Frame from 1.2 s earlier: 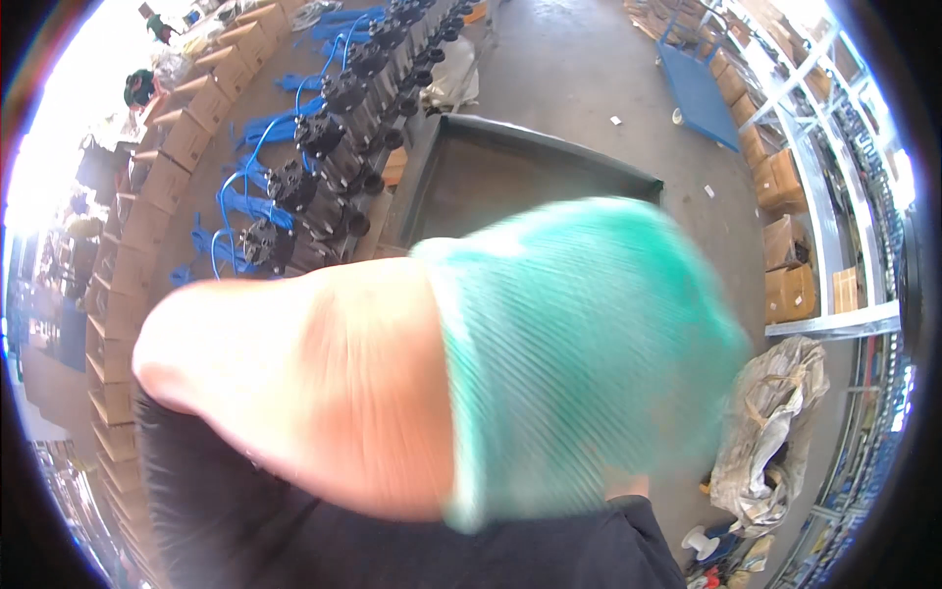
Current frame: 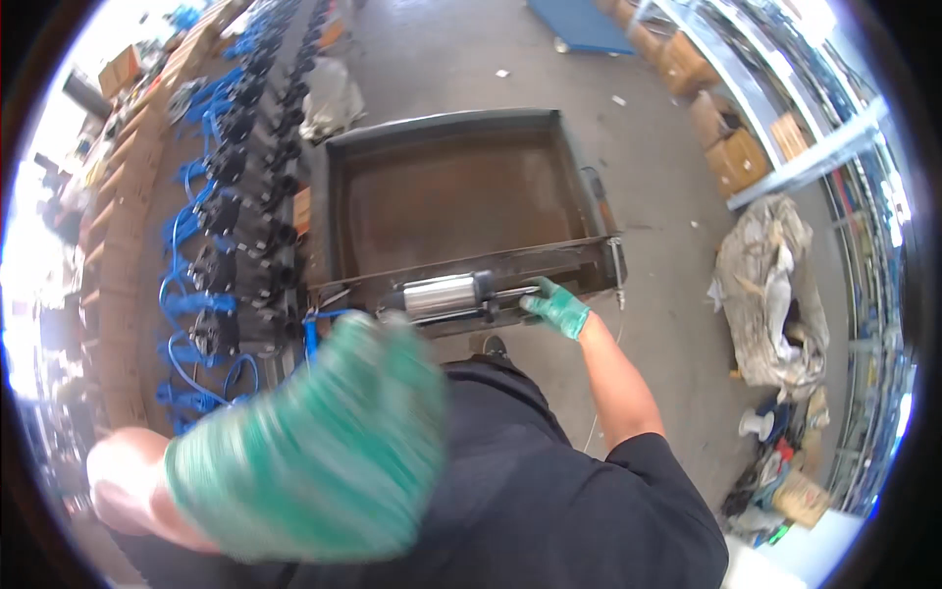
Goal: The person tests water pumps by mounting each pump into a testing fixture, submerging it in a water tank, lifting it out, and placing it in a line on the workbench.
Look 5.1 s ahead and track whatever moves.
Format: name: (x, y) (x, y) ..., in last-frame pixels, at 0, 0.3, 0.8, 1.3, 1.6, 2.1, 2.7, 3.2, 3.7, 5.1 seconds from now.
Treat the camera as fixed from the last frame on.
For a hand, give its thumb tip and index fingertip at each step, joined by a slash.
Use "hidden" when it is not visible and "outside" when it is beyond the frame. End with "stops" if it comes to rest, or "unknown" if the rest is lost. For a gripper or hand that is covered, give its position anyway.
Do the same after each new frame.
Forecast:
silver and black water pump with blue cable: (445, 296) (464, 295) (438, 300) (440, 295) (444, 303) (438, 289) stops
air hose with metal nozzle: (618, 274) (618, 274) (618, 274) (618, 274) (618, 274) (610, 266) (601, 309) (555, 336) (550, 344) hidden
left hand: (366, 413)/(399, 384) (360, 323)/(351, 297) (406, 322)/(378, 306) (414, 319)/(382, 303) (423, 326)/(387, 309) (406, 317)/(369, 303) (424, 319)/(383, 316) (403, 315)/(367, 309) (404, 320)/(369, 313) (332, 307)/(324, 294)
right hand: (520, 282)/(517, 281) (518, 270)/(519, 290) (520, 288)/(516, 281) (521, 303)/(517, 282) (519, 291)/(515, 297) (607, 282)/(630, 277) (577, 258)/(579, 257) (540, 276)/(535, 279) (540, 283)/(533, 285) (592, 236)/(602, 226)

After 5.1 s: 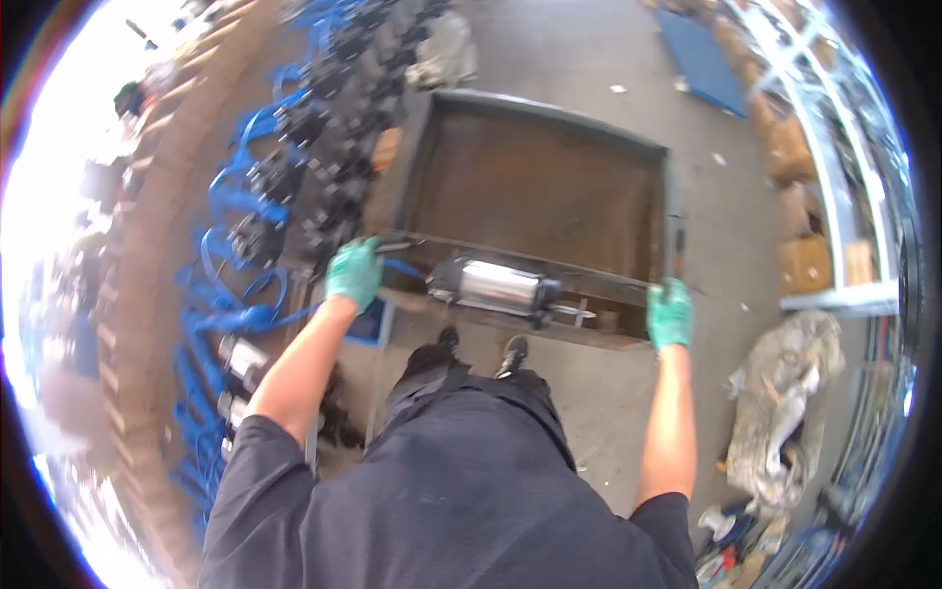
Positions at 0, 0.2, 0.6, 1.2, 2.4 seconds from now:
left hand: (377, 259)/(373, 244) (357, 262)/(362, 243) (363, 247)/(367, 237) (374, 243)/(376, 236) (396, 258)/(401, 269)
right hand: (648, 283)/(660, 276) (545, 266)/(557, 257) (523, 260)/(530, 259) (538, 267)/(541, 269) (549, 266)/(551, 265)

